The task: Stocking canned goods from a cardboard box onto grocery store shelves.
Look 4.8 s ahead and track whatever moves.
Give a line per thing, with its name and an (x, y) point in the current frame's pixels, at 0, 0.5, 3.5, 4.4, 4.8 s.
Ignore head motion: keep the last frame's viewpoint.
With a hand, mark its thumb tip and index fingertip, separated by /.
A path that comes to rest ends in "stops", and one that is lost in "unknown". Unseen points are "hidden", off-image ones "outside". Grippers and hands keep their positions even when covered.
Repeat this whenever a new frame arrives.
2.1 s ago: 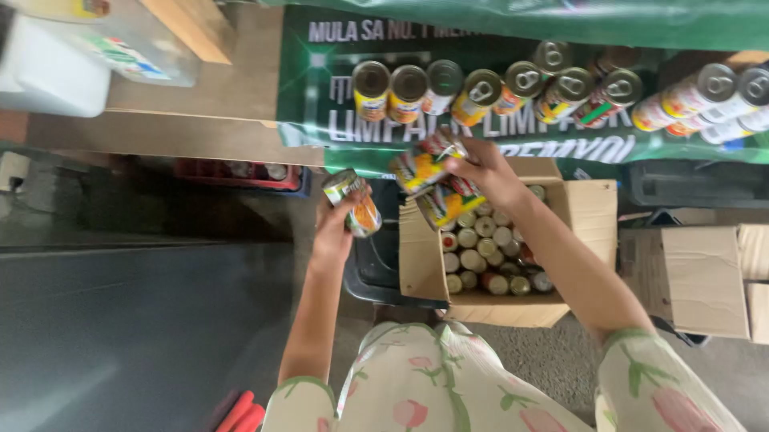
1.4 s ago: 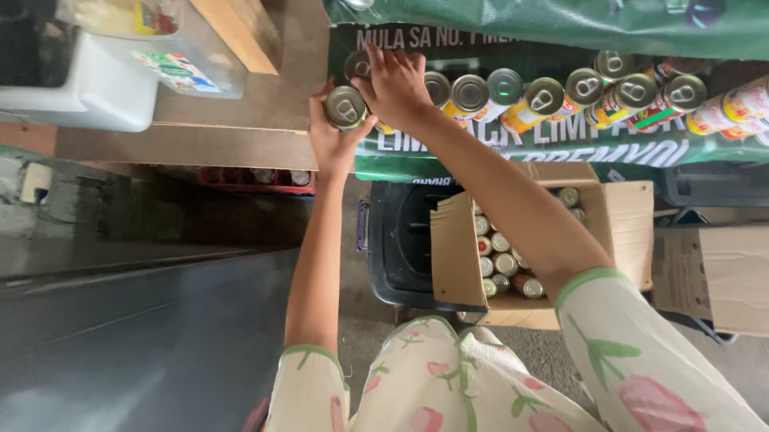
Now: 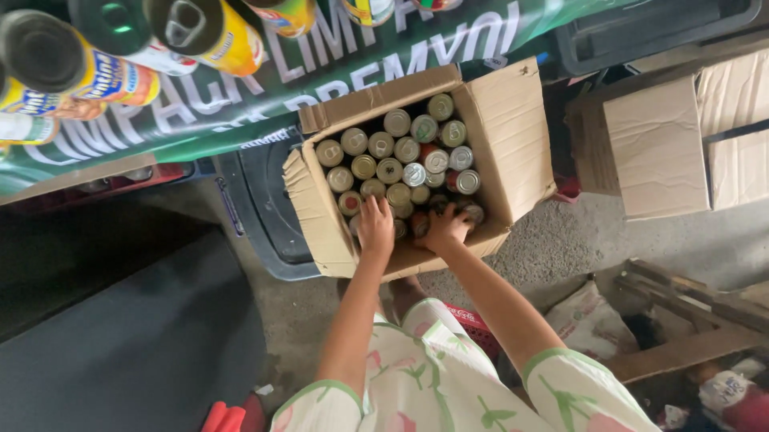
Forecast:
left hand: (384, 217)/(380, 198) (365, 230)/(360, 205) (381, 249)/(391, 226) (414, 267)/(409, 253) (422, 250)/(414, 240)

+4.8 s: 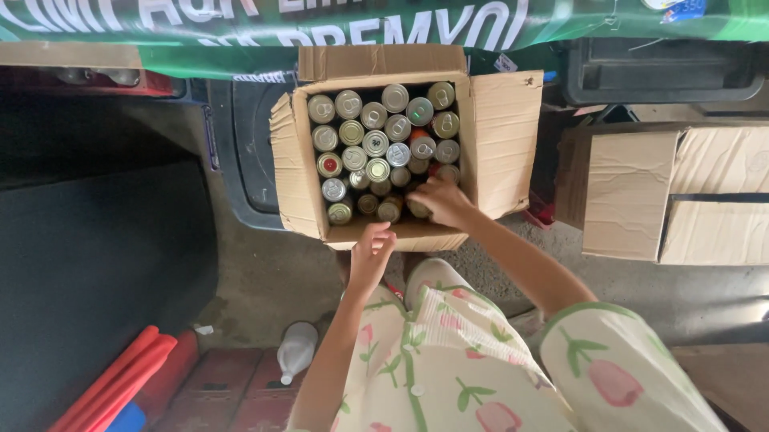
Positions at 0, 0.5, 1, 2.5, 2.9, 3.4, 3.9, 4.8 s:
green Lucky 7 sardine can: (419, 204) (409, 228) (375, 262) (401, 295) (355, 294) (376, 238) (455, 249) hidden
green and red Young's Town can: hidden hidden hidden (442, 241) (451, 38) stops
left hand: (394, 237)/(388, 225) (423, 242)/(398, 222) (391, 267)/(368, 260) (389, 295)/(422, 244) (351, 291)/(372, 245) (318, 215)/(383, 202) (464, 244)/(427, 180) unknown
right hand: (435, 214)/(410, 197) (441, 185)/(430, 160) (441, 209)/(436, 197) (441, 244)/(437, 191) (445, 67)/(458, 8) (394, 197)/(381, 143) (463, 287)/(462, 190) unknown

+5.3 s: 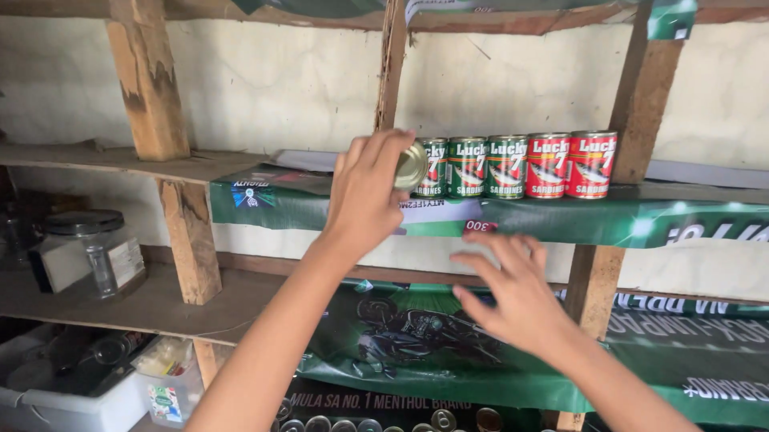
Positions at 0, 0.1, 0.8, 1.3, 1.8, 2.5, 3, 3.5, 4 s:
red Lucky 7 sardine can: (590, 164) (590, 164) (590, 164) (590, 164) (590, 164) (590, 164) (590, 164) (592, 187) (663, 185)
red Lucky 7 sardine can: (547, 166) (547, 166) (547, 166) (547, 166) (547, 166) (547, 166) (547, 166) (552, 177) (615, 173)
green Lucky 7 sardine can: (406, 166) (408, 159) (409, 178) (405, 180) (403, 183) (398, 180) (393, 176) stops
green Lucky 7 sardine can: (507, 167) (507, 167) (507, 167) (507, 167) (507, 167) (507, 167) (507, 167) (518, 185) (523, 179)
left hand: (395, 192)/(411, 137) (398, 186)/(411, 133) (404, 178)/(407, 147) (399, 171)/(396, 150) (399, 176)/(396, 153) (401, 166)/(401, 147) (451, 203)/(441, 128) (544, 197)/(529, 128) (553, 156)/(529, 142)
right hand: (459, 292)/(458, 259) (458, 258)/(459, 227) (436, 169)/(434, 145) (421, 141)/(450, 160) (419, 156)/(445, 164) (421, 168)/(451, 157) (498, 149)/(508, 109) (544, 132)/(562, 143) (616, 129)/(638, 139)

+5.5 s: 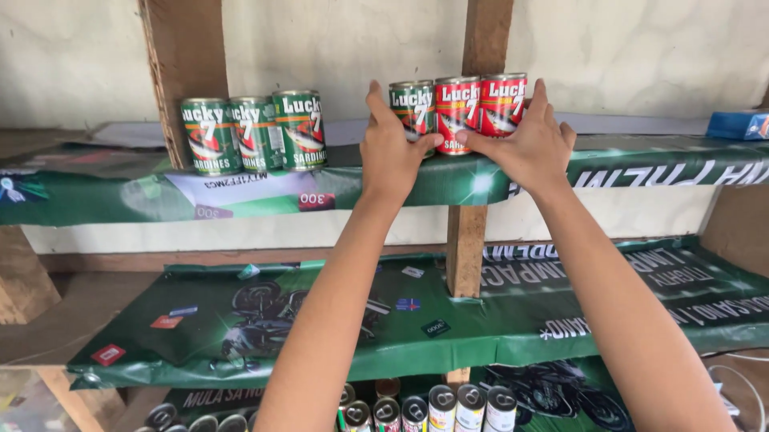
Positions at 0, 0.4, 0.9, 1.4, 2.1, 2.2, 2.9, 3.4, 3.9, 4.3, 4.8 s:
red Lucky 7 sardine can: (457, 115) (460, 110) (474, 112) stops
green Lucky 7 sardine can: (255, 133) (255, 133) (255, 133) (255, 133) (255, 133) (255, 133) (200, 128) (205, 134) (221, 143) (210, 138) outside
green Lucky 7 sardine can: (300, 130) (300, 130) (300, 130) (323, 119) (331, 134) (332, 132) (264, 132) stops
left hand: (440, 137)/(372, 83) (442, 137)/(375, 81) (359, 215)/(364, 181) (240, 197)/(232, 175) (265, 178)/(246, 151) (265, 182)/(249, 154) (245, 205)/(231, 174) (231, 203)/(216, 177) (224, 197)/(209, 173) (229, 225)/(220, 194) (218, 222)/(212, 194)
right hand: (459, 141)/(547, 84) (480, 129)/(532, 86) (392, 127)/(398, 87) (323, 138)/(359, 95) (348, 139)/(365, 116) (352, 140)/(368, 112) (230, 137)/(220, 83) (266, 145)/(260, 93) (308, 152)/(324, 100) (332, 146)/(329, 92) (239, 164)/(235, 74)

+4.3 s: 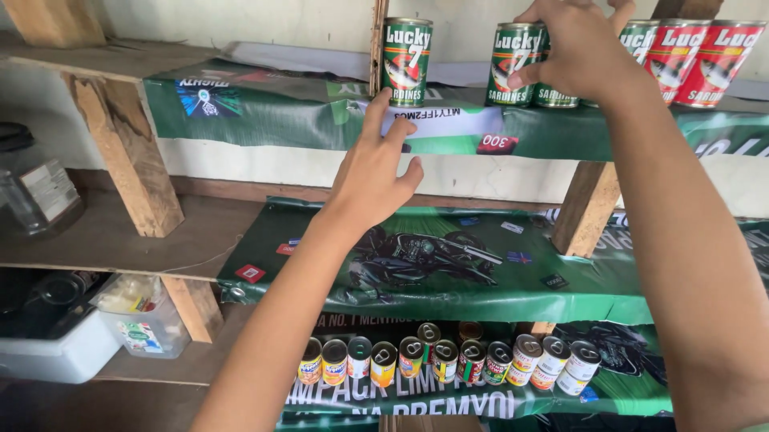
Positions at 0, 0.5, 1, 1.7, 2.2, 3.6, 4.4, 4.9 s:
green Lucky 7 sardine can: (406, 61) (406, 61) (425, 75) (464, 71) hidden hidden hidden hidden
green Lucky 7 sardine can: (515, 64) (554, 48) (554, 48) (554, 48) hidden hidden hidden hidden
left hand: (416, 164)/(410, 131) (406, 160)/(407, 131) (400, 158)/(399, 138) (398, 164)/(395, 143) (406, 215)/(412, 187) outside outside outside
right hand: (509, 93)/(521, 33) (418, 103)/(433, 2) (405, 78)/(441, 33) (449, 85)/(471, 40) (505, 232)/(519, 180) outside/(463, 419) outside outside

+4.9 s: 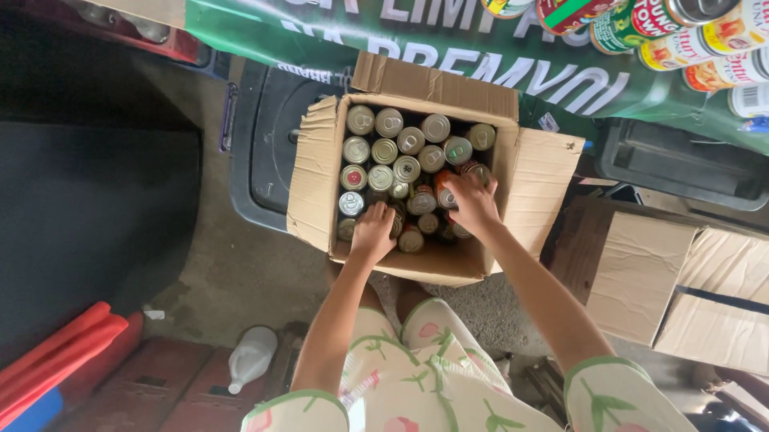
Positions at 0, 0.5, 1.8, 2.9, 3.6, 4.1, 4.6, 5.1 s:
orange labeled can: (446, 190) (422, 187) (384, 211) hidden hidden hidden hidden hidden
yellow-orange labeled can: hidden hidden (413, 217) (415, 170) (415, 191) (415, 191) (415, 191) hidden
green Lucky 7 sardine can: hidden hidden hidden hidden (370, 202) (382, 229) (387, 240) (354, 278)
red-orange labeled can: hidden hidden hidden (425, 123) (422, 131) (435, 135) (475, 191) (435, 210)
left hand: (388, 238)/(391, 214) (397, 234)/(389, 223) (385, 231)/(385, 213) (379, 145)/(380, 137) (367, 210)/(347, 195) (379, 237)/(357, 222) (366, 235)/(372, 209) (337, 262)/(356, 255)
right hand: (448, 214)/(443, 186) (426, 204)/(425, 170) (409, 236)/(418, 203) (418, 188)/(429, 163) (423, 150)/(428, 123) (433, 147)/(455, 125) (490, 175)/(475, 165) (430, 218)/(446, 194)

